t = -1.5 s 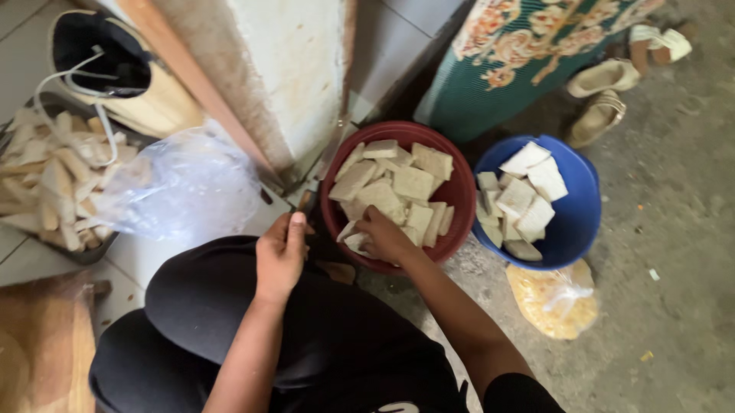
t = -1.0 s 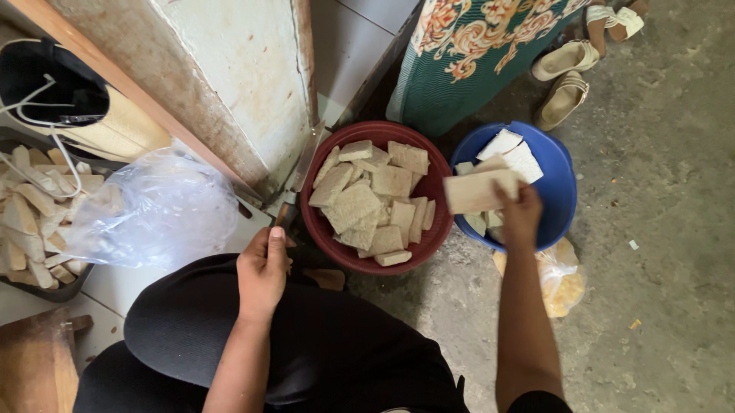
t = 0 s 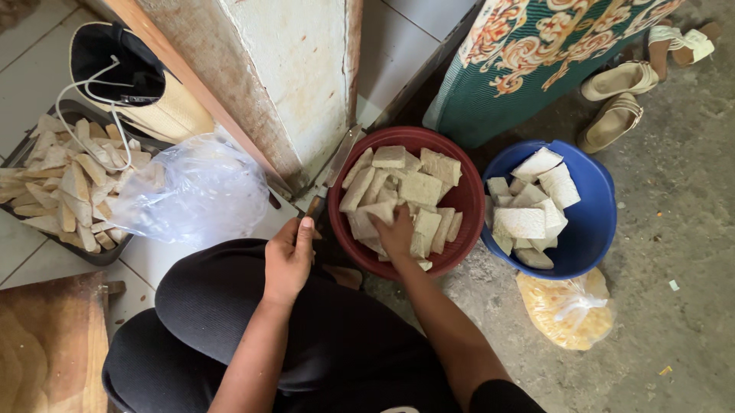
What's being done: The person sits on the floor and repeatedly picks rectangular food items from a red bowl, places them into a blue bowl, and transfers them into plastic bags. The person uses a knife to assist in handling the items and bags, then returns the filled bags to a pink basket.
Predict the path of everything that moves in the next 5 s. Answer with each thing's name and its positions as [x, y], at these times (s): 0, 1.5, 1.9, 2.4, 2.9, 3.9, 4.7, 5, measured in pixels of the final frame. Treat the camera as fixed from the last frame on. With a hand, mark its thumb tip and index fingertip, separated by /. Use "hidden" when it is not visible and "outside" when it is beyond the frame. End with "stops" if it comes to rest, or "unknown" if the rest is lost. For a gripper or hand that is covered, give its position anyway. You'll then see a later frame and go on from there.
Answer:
pale rectangular food slab: [373, 218] [536, 218] [536, 218] [536, 218] hidden hidden hidden hidden
pale rectangular food slab: [357, 188] [357, 188] [347, 201] [487, 215] [525, 211] [525, 211] hidden hidden
pale rectangular food slab: hidden [382, 211] [387, 214] [387, 214] [387, 214] [405, 217] [519, 198] [519, 198]
right hand: [369, 211]/[391, 203] [377, 225]/[392, 211] [341, 192]/[358, 177] [502, 203]/[508, 196] [429, 206]/[429, 196] [416, 218]/[416, 221] [455, 195]/[453, 188] [390, 148]/[405, 157]

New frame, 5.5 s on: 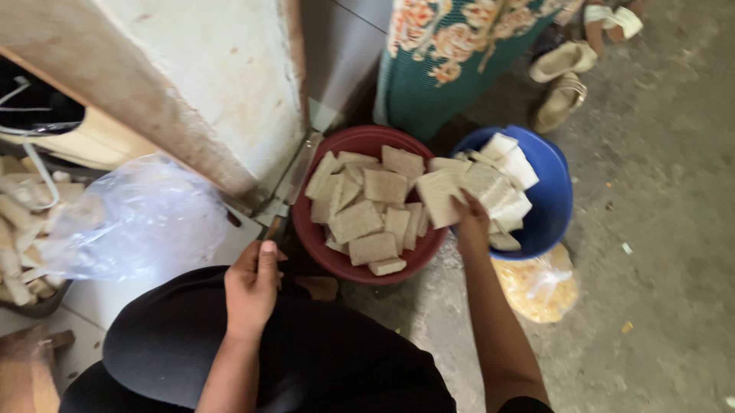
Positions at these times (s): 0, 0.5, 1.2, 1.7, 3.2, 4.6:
pale rectangular food slab: [441, 196] [523, 229] stops
pale rectangular food slab: [355, 221] [355, 221] [353, 225] [383, 216] [479, 190] [479, 190]
pale rectangular food slab: [372, 248] [372, 248] [372, 248] [372, 248] [379, 249] [349, 240]
right hand: [453, 194]/[459, 181] [442, 199]/[447, 187] [364, 218]/[375, 216] [386, 214]/[409, 216] [386, 254]/[398, 226] [377, 203]/[379, 185]

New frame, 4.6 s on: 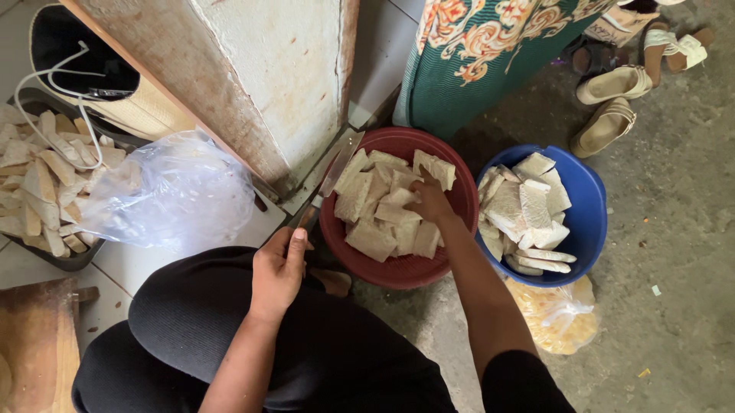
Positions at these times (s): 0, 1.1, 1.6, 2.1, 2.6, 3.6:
pale rectangular food slab: [351, 170] [351, 170] [351, 170] [418, 212] [528, 217] [516, 223]
right hand: [400, 207]/[405, 189] [476, 214]/[491, 199] [349, 182]/[383, 190] [416, 210]/[435, 199] [497, 200]/[521, 190] [396, 180]/[407, 191]

